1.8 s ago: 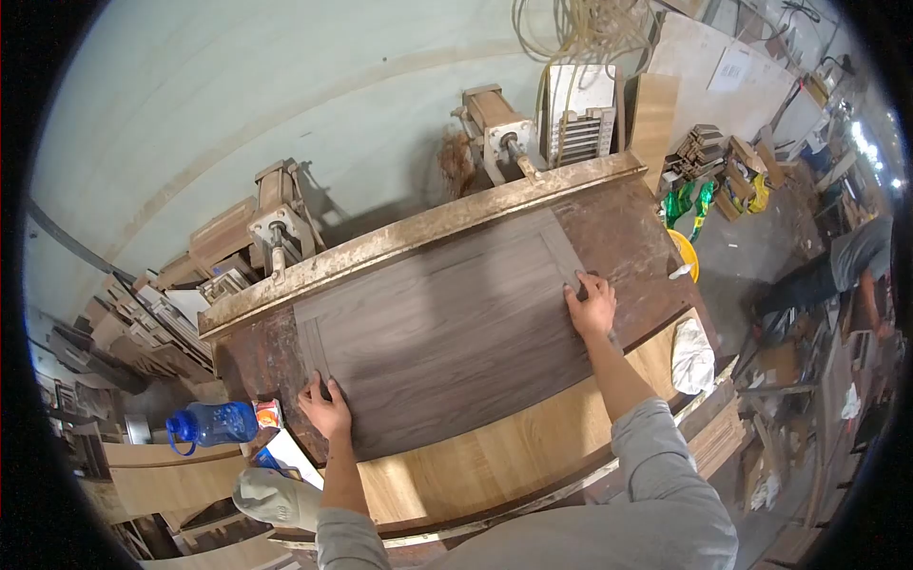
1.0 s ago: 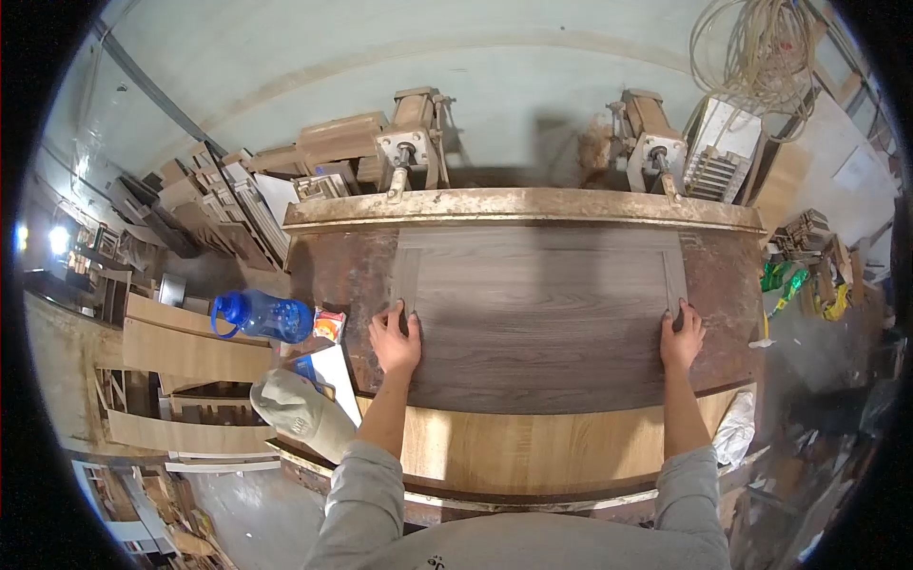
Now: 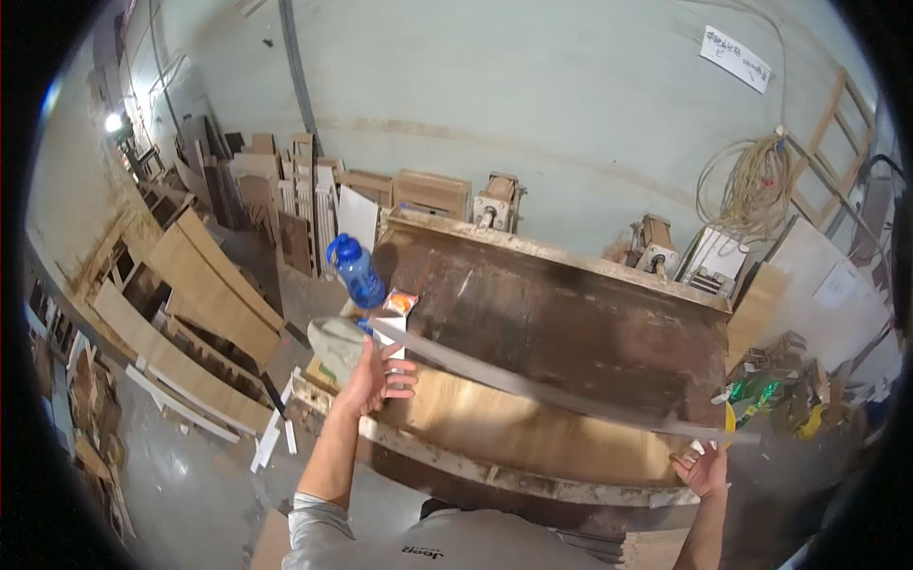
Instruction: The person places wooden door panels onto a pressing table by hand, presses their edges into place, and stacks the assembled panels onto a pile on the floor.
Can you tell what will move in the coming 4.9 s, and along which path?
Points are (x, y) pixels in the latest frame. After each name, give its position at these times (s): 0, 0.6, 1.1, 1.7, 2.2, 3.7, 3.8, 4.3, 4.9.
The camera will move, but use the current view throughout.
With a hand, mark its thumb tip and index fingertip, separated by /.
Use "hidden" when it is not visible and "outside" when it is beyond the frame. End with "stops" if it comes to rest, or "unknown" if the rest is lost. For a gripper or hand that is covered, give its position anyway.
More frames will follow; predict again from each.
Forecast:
grey wood-grain door panel: (542, 392) (442, 469) (331, 531) (306, 562) outside hidden hidden hidden hidden
left hand: (367, 336)/(404, 349) (244, 459)/(289, 447) outside outside outside (385, 555)/(392, 555) (398, 541)/(405, 544) (447, 546)/(442, 548) outside
right hand: (723, 432)/(697, 435) (661, 492)/(676, 468) (434, 451)/(436, 432) (258, 514)/(264, 507) (265, 561)/(272, 559) outside outside outside outside

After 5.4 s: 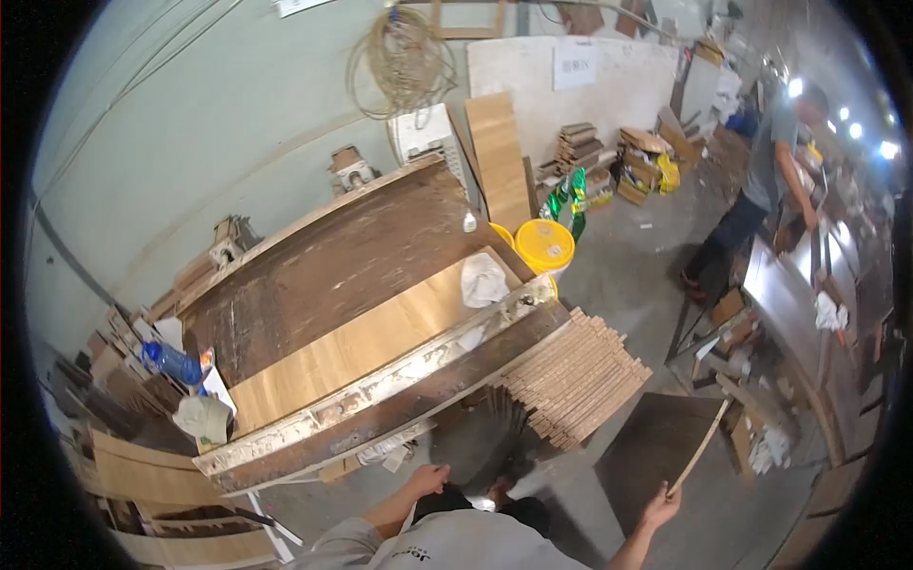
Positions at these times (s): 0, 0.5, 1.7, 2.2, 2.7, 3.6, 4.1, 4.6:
grey wood-grain door panel: (659, 456) (701, 366) (291, 285) (296, 279) (290, 281) (294, 278) (290, 283) (290, 286)
left hand: (450, 466)/(446, 478) (418, 405)/(448, 405) (224, 341)/(228, 348) (250, 351)/(235, 342) (237, 320)/(230, 317) (238, 320)/(231, 316) (238, 324)/(231, 320) (239, 341)/(225, 340)
right hand: (666, 482)/(671, 479) outside/(720, 546) (385, 248)/(383, 243) (378, 262)/(381, 245) (360, 244)/(368, 233) (362, 243)/(369, 232) (361, 244)/(365, 232) (369, 254)/(382, 236)

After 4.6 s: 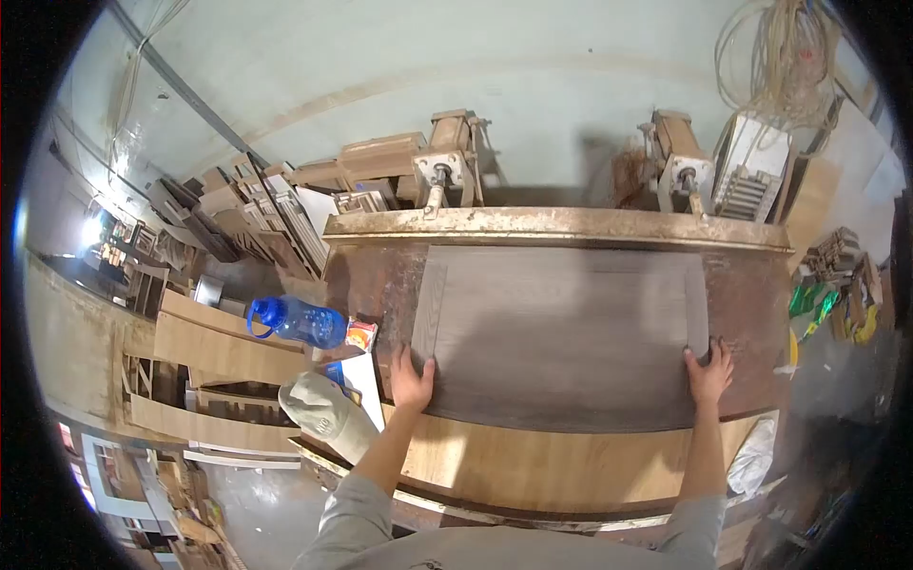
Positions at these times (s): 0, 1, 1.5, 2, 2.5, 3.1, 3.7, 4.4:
grey wood-grain door panel: (564, 339) outside outside outside outside outside outside outside
left hand: (430, 362)/(406, 345) (271, 536)/(280, 509) outside outside outside outside outside outside
right hand: (689, 354)/(715, 339) (672, 567)/(683, 542) (395, 565)/(397, 538) (345, 551)/(345, 542) outside outside outside (583, 539)/(582, 536)

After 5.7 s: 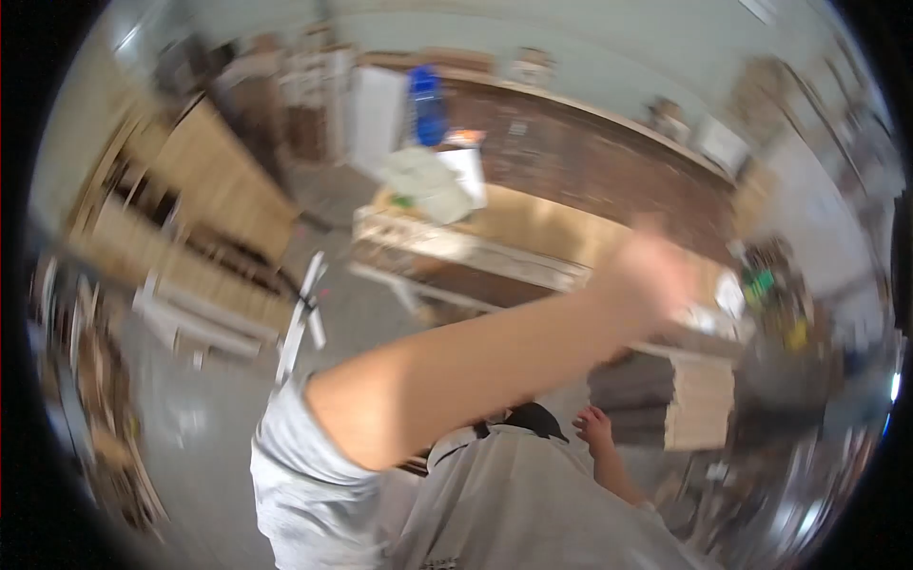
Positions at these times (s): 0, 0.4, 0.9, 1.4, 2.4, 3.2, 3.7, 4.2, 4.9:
grey wood-grain door panel: hidden (703, 447) (720, 443) (717, 457) (815, 319) (648, 158) (651, 151) stops
left hand: (656, 298)/(667, 288) (548, 399)/(547, 385) (524, 404)/(510, 391) (570, 386)/(558, 389) (692, 226)/(694, 241) (523, 162)/(514, 166) (544, 176)/(529, 158) (544, 149)/(537, 136) (545, 148)/(537, 136)
right hand: (585, 412)/(585, 408) (619, 480)/(614, 480) (687, 446)/(680, 450) (681, 472)/(672, 481) (792, 480)/(784, 489) (697, 219)/(698, 214) (686, 224)/(694, 214) (684, 200)/(693, 198) (685, 200)/(693, 198)

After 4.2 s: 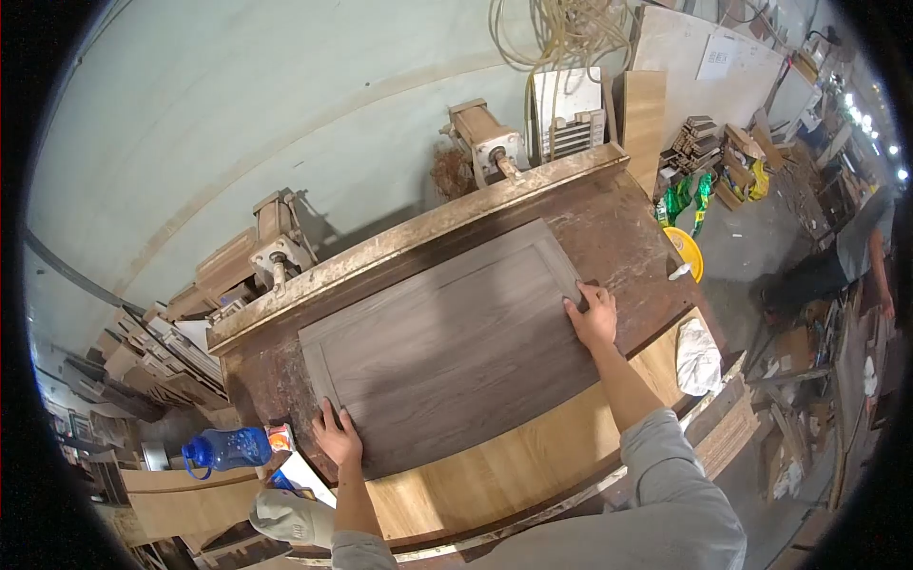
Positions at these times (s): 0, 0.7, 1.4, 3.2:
grey wood-grain door panel: (454, 349) (456, 348) (428, 356) outside
left hand: (344, 411)/(325, 398) (343, 411)/(325, 400) (341, 412)/(324, 401) outside
right hand: (568, 302)/(580, 282) (570, 301)/(581, 284) (567, 302)/(577, 281) outside/(461, 545)

